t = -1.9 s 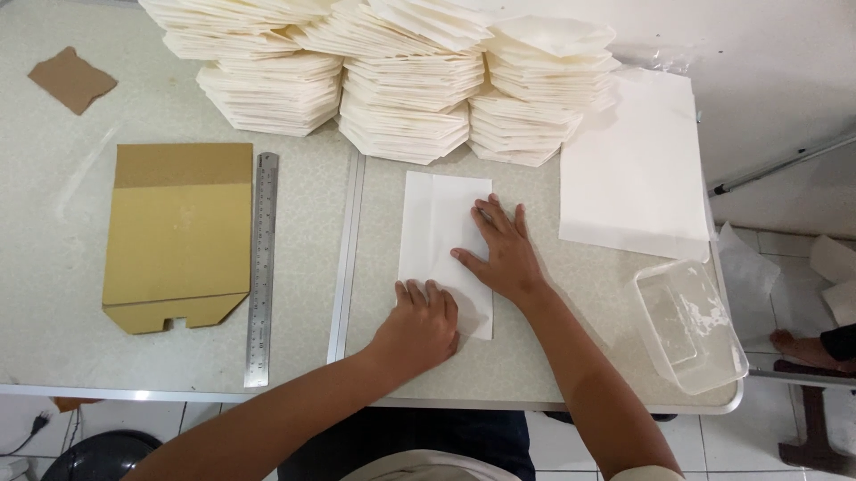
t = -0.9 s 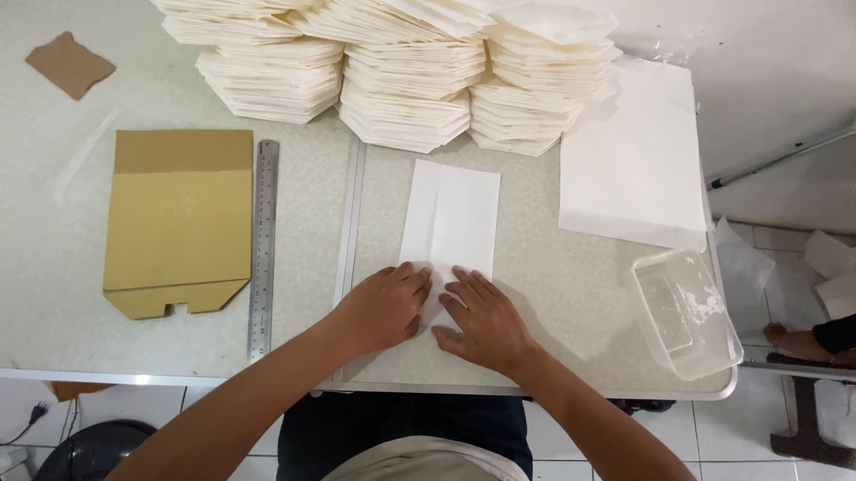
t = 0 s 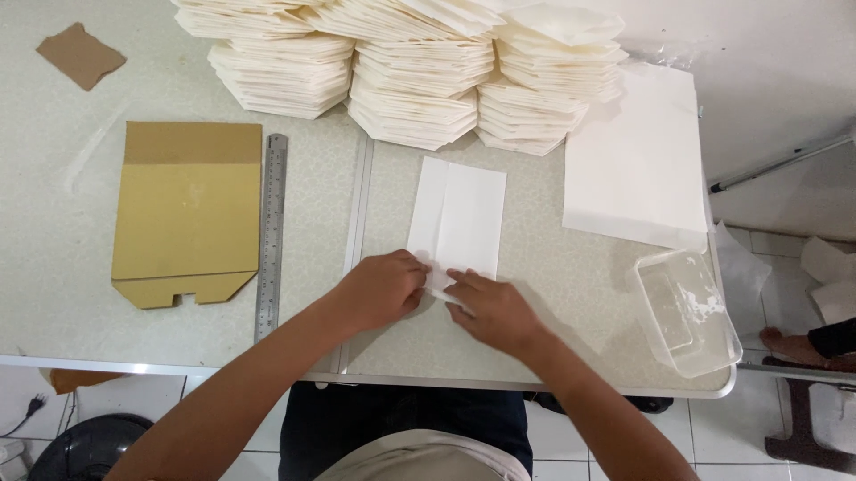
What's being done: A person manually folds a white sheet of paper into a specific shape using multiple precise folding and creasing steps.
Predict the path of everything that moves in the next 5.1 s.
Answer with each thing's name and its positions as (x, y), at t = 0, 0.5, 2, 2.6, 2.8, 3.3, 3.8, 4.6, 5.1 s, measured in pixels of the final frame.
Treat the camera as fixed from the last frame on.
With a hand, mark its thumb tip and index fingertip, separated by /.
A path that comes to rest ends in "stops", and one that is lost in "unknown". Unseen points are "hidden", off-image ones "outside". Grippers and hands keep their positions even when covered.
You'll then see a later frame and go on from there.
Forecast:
white folded paper bag: (455, 235) (456, 236) (456, 236) (456, 236) (456, 235) (456, 232) (453, 232) (451, 233) (416, 241)
left hand: (423, 292)/(420, 287) (426, 296)/(420, 288) (428, 298)/(422, 291) (435, 301)/(432, 293) (440, 296)/(437, 292) (445, 283)/(442, 284) (455, 279)/(454, 282) (445, 290)/(437, 295) (449, 264)/(440, 278)
right hand: (451, 304)/(448, 293) (460, 303)/(454, 294) (461, 311)/(453, 298) (459, 310)/(451, 295) (457, 305)/(452, 293) (451, 304)/(456, 274) (458, 297)/(466, 275) (464, 295)/(463, 287) (480, 282)/(494, 259)

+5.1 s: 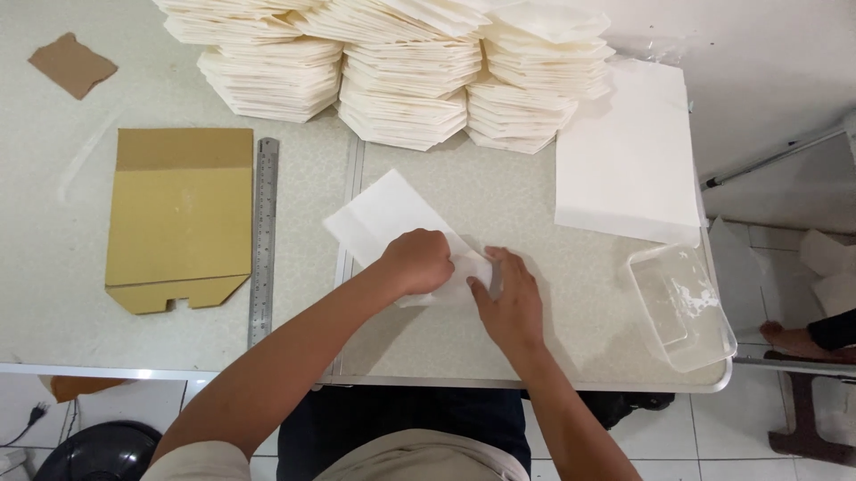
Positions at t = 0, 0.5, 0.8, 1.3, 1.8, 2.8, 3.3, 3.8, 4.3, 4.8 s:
white folded paper bag: (408, 240) (402, 251) (401, 250) (394, 253) (392, 251) (409, 253) (410, 250) (404, 254) stops
left hand: (441, 263)/(433, 276) (449, 283)/(439, 291) (454, 287)/(443, 297) (433, 265)/(431, 273) (422, 261)/(421, 271) (448, 288)/(445, 281) (474, 283)/(450, 282) (441, 267)/(435, 272) (438, 265)/(435, 263) (437, 267)/(433, 259)
right hand: (472, 279)/(486, 256) (460, 286)/(486, 243) (458, 284)/(485, 239) (456, 283)/(482, 236) (464, 274)/(477, 234) (484, 281)/(474, 282) (466, 284)/(465, 265) (472, 285)/(491, 238) (468, 276)/(475, 271) (468, 278)/(473, 271)

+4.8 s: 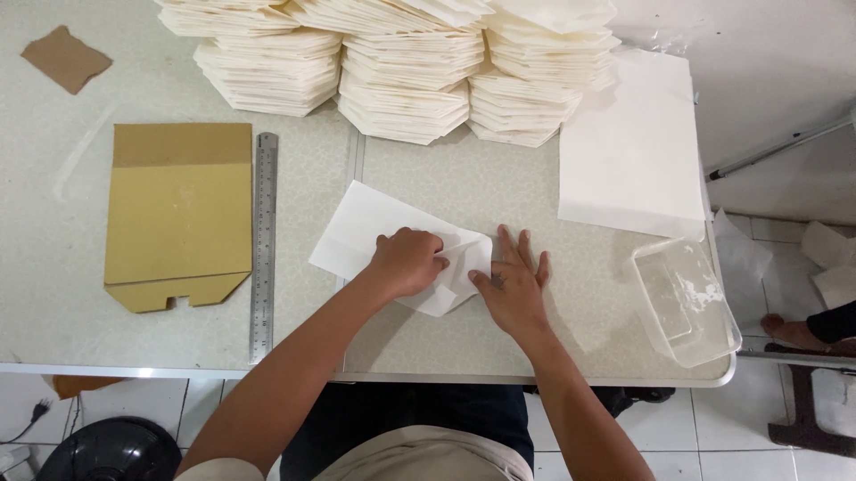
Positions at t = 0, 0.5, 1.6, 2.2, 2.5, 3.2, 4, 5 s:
right hand: (471, 273)/(476, 266) (474, 270)/(477, 268) (470, 269)/(479, 259) (455, 300)/(457, 255) (458, 294)/(469, 239) (480, 286)/(487, 248) (463, 242)/(453, 226) (476, 251)/(459, 250)

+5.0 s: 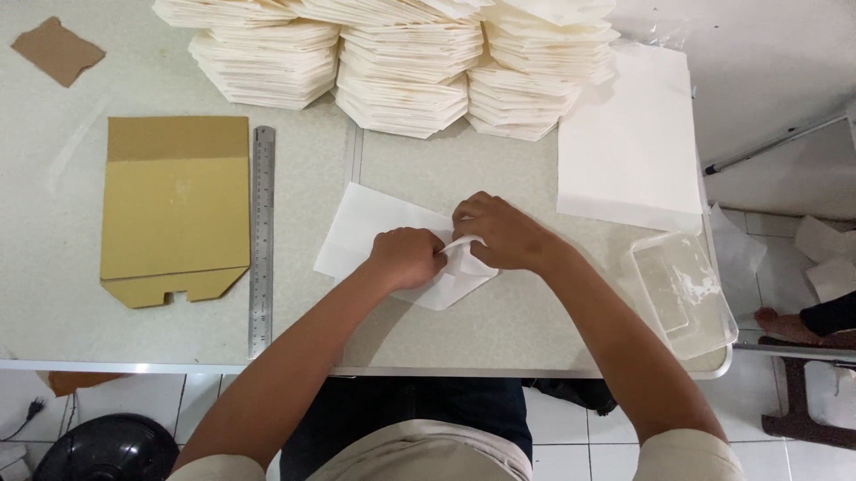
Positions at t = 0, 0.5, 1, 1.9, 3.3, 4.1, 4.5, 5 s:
left hand: (442, 260)/(437, 258) (441, 258)/(435, 255) (436, 254)/(430, 257) (431, 252)/(430, 254) (413, 245)/(411, 248) (413, 237)/(410, 237) stops
right hand: (475, 245)/(459, 244) (474, 233)/(465, 231) (483, 245)/(487, 232) (483, 259)/(484, 277) (485, 274)/(492, 260) (483, 273)/(473, 274) (490, 274)/(474, 273) (468, 272)/(468, 277)

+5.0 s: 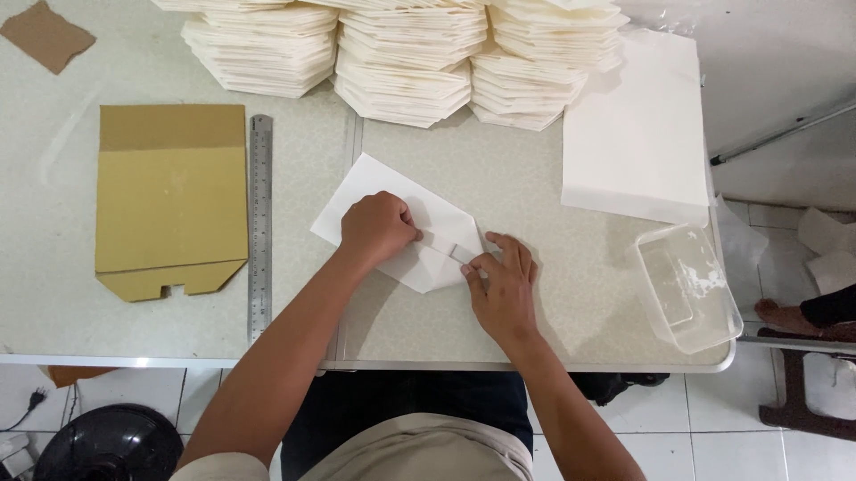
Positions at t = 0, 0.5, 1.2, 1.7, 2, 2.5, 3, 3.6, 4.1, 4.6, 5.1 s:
right hand: (470, 265)/(470, 270) (445, 268)/(445, 240) (428, 273)/(430, 216) (433, 283)/(429, 228) (430, 287)/(426, 228) (444, 277)/(437, 223) (421, 303)/(414, 255) (426, 340)/(431, 281) (434, 321)/(436, 279) (433, 276)/(427, 221) (424, 289)/(422, 222)

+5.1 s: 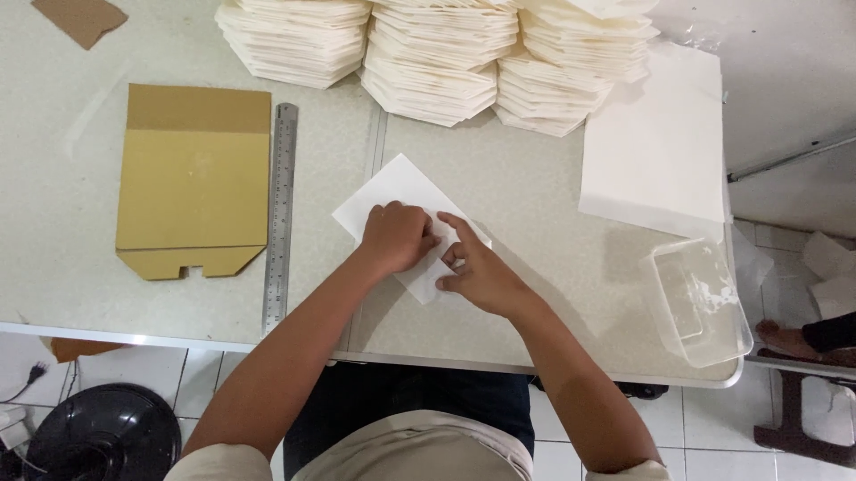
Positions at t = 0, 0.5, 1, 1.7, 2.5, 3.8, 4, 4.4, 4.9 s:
left hand: (431, 238)/(424, 244) (430, 239)/(425, 243) (430, 237)/(427, 243) (433, 236)/(426, 243) (438, 235)/(435, 235) stops
right hand: (440, 286)/(441, 220) (440, 305)/(440, 228) (432, 298)/(445, 228) (456, 284)/(468, 229) (481, 290)/(485, 268) (493, 279)/(490, 278) (474, 258)/(460, 234) (469, 273)/(456, 240) (471, 279)/(456, 251)

